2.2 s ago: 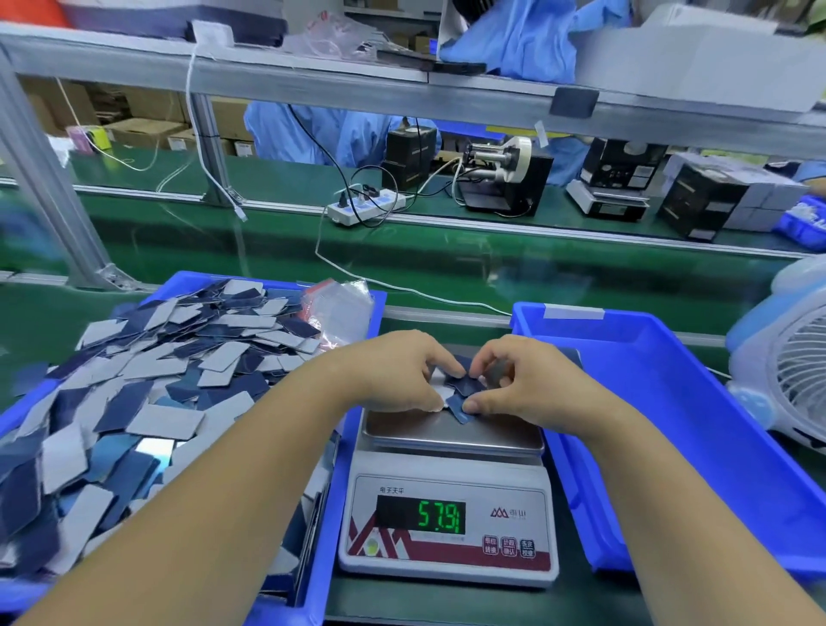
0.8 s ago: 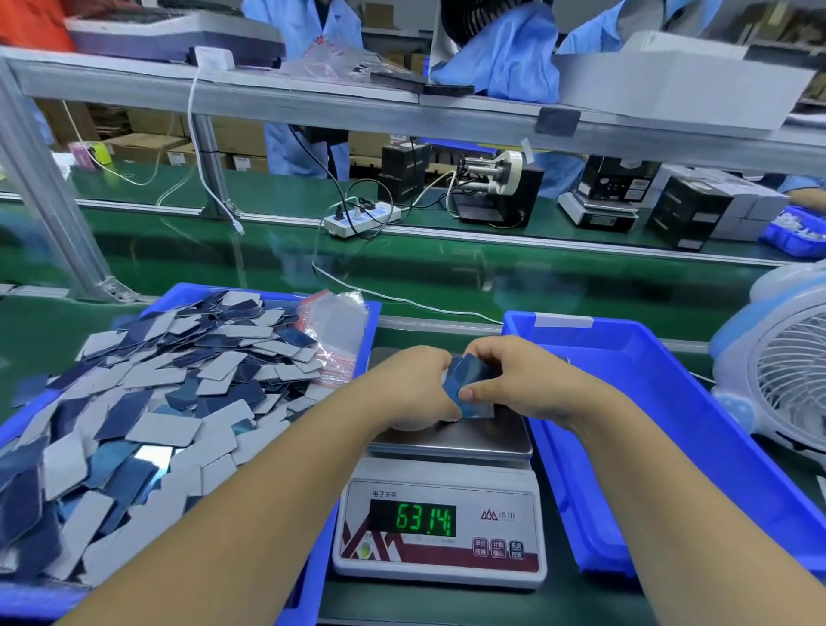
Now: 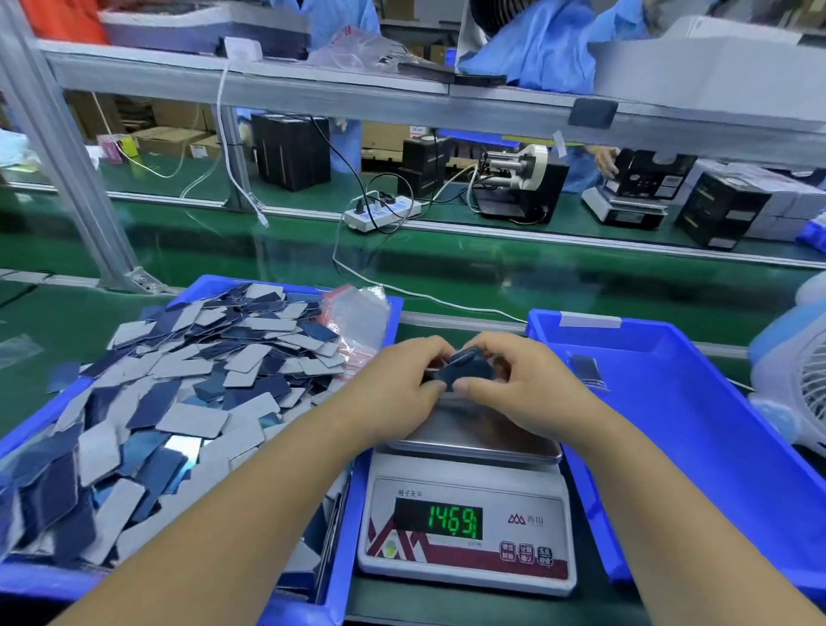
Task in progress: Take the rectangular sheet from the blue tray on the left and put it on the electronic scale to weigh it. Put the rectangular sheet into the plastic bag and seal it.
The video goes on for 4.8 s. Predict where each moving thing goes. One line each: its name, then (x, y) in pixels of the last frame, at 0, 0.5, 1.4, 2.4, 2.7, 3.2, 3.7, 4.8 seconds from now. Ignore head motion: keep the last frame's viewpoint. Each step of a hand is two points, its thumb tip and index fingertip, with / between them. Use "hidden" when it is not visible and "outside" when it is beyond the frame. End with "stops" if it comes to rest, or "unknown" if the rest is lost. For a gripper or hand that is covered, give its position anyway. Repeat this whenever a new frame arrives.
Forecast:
stack of blue and grey rectangular sheets: (462, 369) (453, 383) (449, 380) (447, 383) (446, 355) (458, 330) (450, 326) (457, 325)
small clear zip bag: (359, 319) (359, 319) (359, 319) (359, 319) (359, 322) (367, 308) (414, 317) (384, 306)
left hand: (441, 379)/(457, 360) (441, 378)/(456, 366) (437, 383)/(447, 359) (335, 352)/(334, 354) (327, 347)/(334, 342) (355, 312)/(356, 317) (428, 339)/(419, 324) (415, 344)/(423, 336)
right hand: (455, 380)/(457, 368) (520, 332)/(511, 327) (451, 392)/(450, 384) (450, 389)/(442, 381) (450, 358)/(445, 351) (461, 343)/(455, 325) (450, 338)/(445, 319) (455, 335)/(453, 316)

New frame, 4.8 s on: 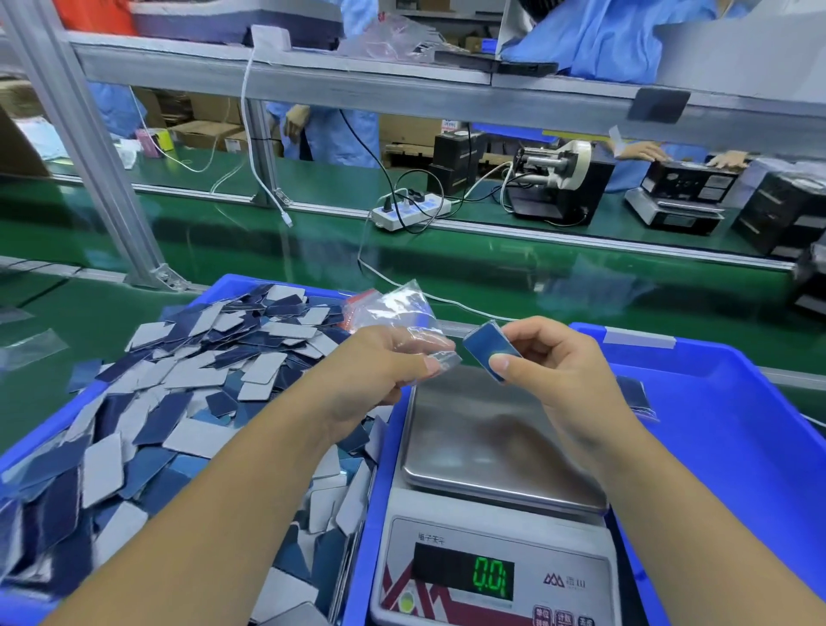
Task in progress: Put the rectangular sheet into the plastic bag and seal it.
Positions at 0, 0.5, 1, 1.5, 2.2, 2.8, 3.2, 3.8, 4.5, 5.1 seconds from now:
stack of blue and grey rectangular sheets: (493, 350) (487, 355) (476, 359) (476, 361) (459, 354) (437, 346) (434, 342) (443, 350) (457, 330) (459, 329)
small clear zip bag: (410, 323) (398, 326) (417, 341) (428, 336) (435, 334) (437, 336) (436, 332) (443, 340) (453, 322) (456, 324)
left hand: (443, 366)/(453, 357) (443, 332)/(402, 364) (444, 336)/(447, 346) (459, 355)/(457, 344) (461, 351)/(458, 344) (478, 356)/(477, 353) (475, 348)/(475, 340) (482, 372)/(486, 355) (472, 346)/(476, 335) (464, 353)/(465, 331)
right hand: (490, 361)/(489, 340) (486, 367)/(482, 349) (477, 372)/(475, 354) (471, 375)/(467, 348) (466, 371)/(478, 354) (470, 355)/(470, 346) (478, 355)/(469, 328) (461, 364)/(480, 357) (489, 341)/(489, 333) (484, 349)/(486, 340)

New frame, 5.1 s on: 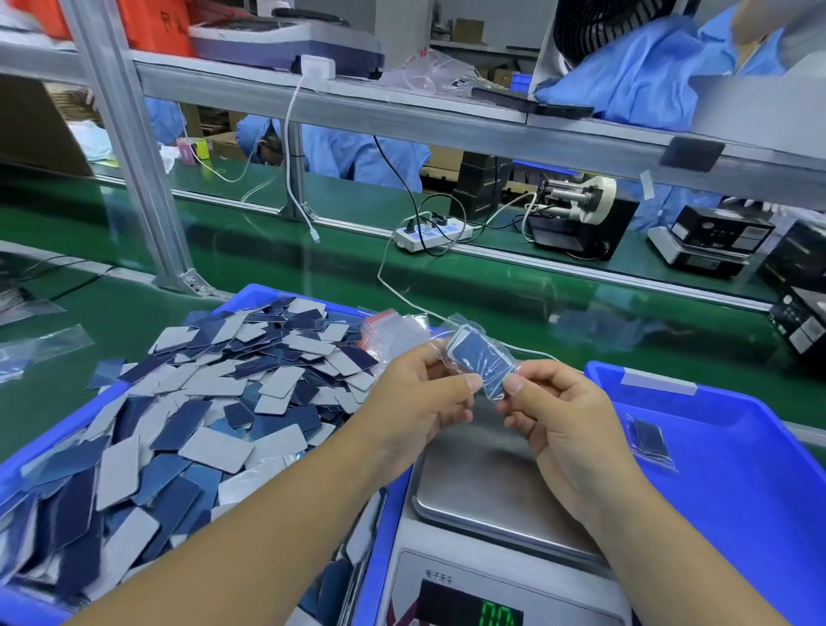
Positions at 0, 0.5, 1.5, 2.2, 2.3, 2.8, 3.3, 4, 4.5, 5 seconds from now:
stack of blue and grey rectangular sheets: (481, 361) (471, 370) (483, 417) (489, 427) (489, 427) (477, 427) (483, 433) (487, 438) (517, 409) (529, 460)
small clear zip bag: (480, 358) (473, 364) (484, 400) (488, 415) (487, 416) (477, 416) (482, 421) (486, 430) (516, 401) (524, 467)
left hand: (485, 386)/(489, 365) (504, 403)/(501, 382) (494, 400)/(498, 387) (485, 380)/(486, 386) (486, 381)/(484, 386) (488, 387)/(494, 385) (486, 398)/(485, 402) (496, 406)/(496, 408) (487, 375)/(489, 368) (417, 376)/(408, 414)
right hand: (506, 384)/(507, 374) (499, 381)/(503, 384) (509, 386)/(520, 363) (507, 392)/(528, 379) (502, 396)/(516, 376) (507, 398)/(518, 374) (507, 401)/(521, 378) (503, 411)/(534, 403) (541, 407)/(560, 410) (557, 463)/(570, 476)

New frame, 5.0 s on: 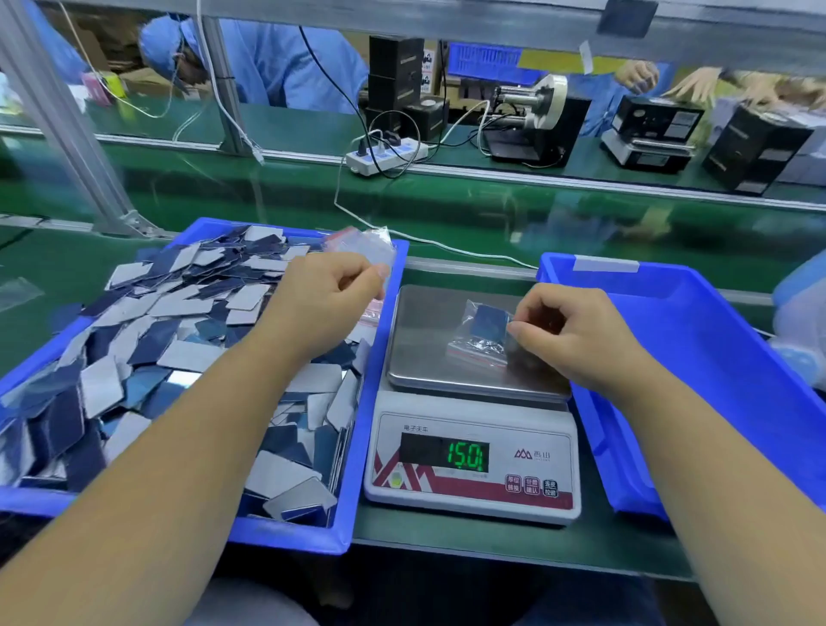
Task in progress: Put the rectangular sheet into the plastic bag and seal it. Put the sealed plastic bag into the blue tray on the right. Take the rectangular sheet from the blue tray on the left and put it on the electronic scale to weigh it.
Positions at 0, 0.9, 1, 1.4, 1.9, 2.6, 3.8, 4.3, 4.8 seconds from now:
stack of blue and grey rectangular sheets: (487, 328) (489, 333) (501, 336) (618, 372) hidden hidden hidden hidden hidden
small clear zip bag: (483, 334) (480, 337) (494, 336) (618, 372) hidden hidden hidden hidden hidden
bunch of grey and blue rectangular sheets: hidden hidden hidden hidden hidden (327, 391) (431, 264) (485, 334) (481, 335)
left hand: (376, 265)/(373, 302) (353, 287)/(396, 285) (351, 285)/(391, 287) (300, 272)/(309, 288) (362, 406)/(343, 364) (327, 402)/(320, 372) (423, 257)/(429, 239) (476, 316)/(466, 289) (337, 406)/(332, 388)
right hand: (512, 327)/(522, 333) (464, 353)/(463, 322) (475, 352)/(474, 331) (582, 343)/(607, 347) (474, 299)/(481, 298) (510, 276)/(507, 286) (521, 267)/(518, 279) stops

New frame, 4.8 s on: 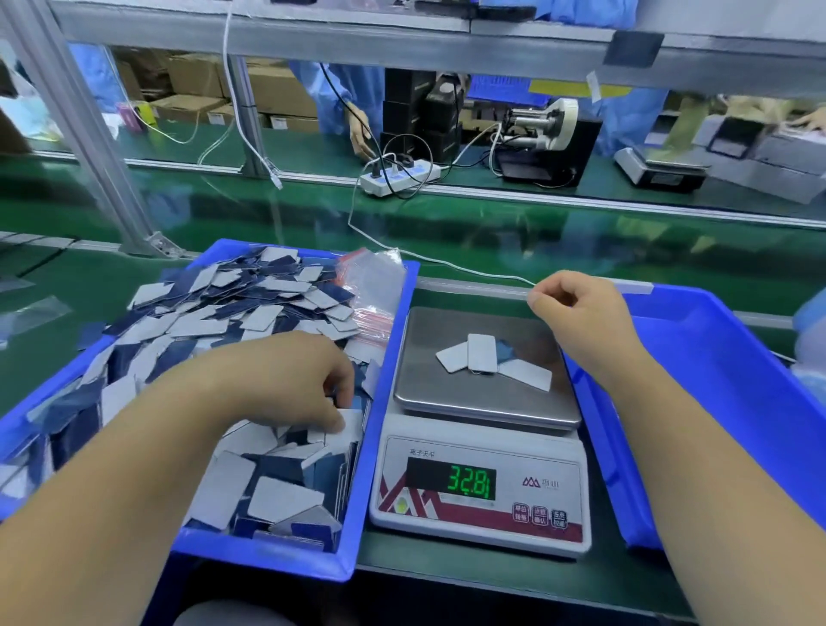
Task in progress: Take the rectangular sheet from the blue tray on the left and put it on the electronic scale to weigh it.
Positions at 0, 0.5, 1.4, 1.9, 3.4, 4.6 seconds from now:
pair of grey rectangular sheets: hidden (348, 391) (368, 341) (473, 341) (495, 371) (495, 371)
left hand: (344, 428)/(340, 410) (346, 369)/(351, 365) (357, 318)/(362, 326) (457, 313)/(469, 319) (474, 317)/(482, 321) (450, 347)/(424, 342)
right hand: (533, 292)/(530, 304) (537, 293)/(533, 305) (536, 291)/(533, 303) (533, 293)/(533, 306) (530, 300)/(530, 311) (502, 339)/(514, 325)

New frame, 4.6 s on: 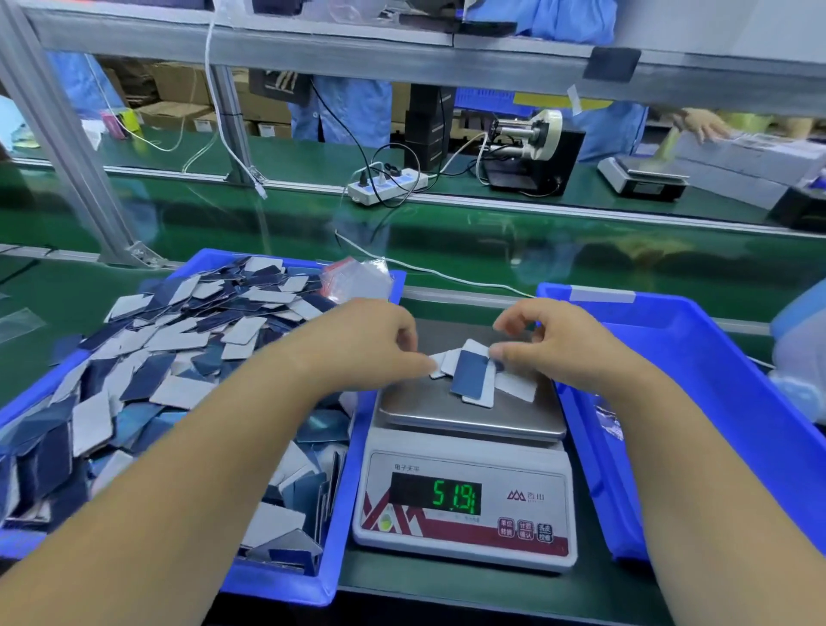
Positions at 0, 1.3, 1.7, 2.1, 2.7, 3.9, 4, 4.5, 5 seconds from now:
bunch of grey and blue rectangular sheets: (478, 373) (445, 354) (449, 345) (457, 339) (461, 335) (446, 342) (446, 344) (460, 342) (458, 339)
left hand: (435, 360)/(409, 355) (469, 388)/(441, 356) (445, 365)/(464, 317) (434, 351)/(464, 313) (418, 325)/(418, 326) (418, 328)/(407, 343) (409, 335)/(414, 342) (443, 385)/(453, 309) (435, 356)/(444, 287)
right hand: (487, 350)/(498, 337) (464, 369)/(449, 356) (457, 356)/(457, 321) (452, 357)/(447, 328) (457, 347)/(453, 334) (455, 347)/(441, 332) (456, 346)/(444, 328) (460, 349)/(437, 321) (471, 351)/(449, 331)

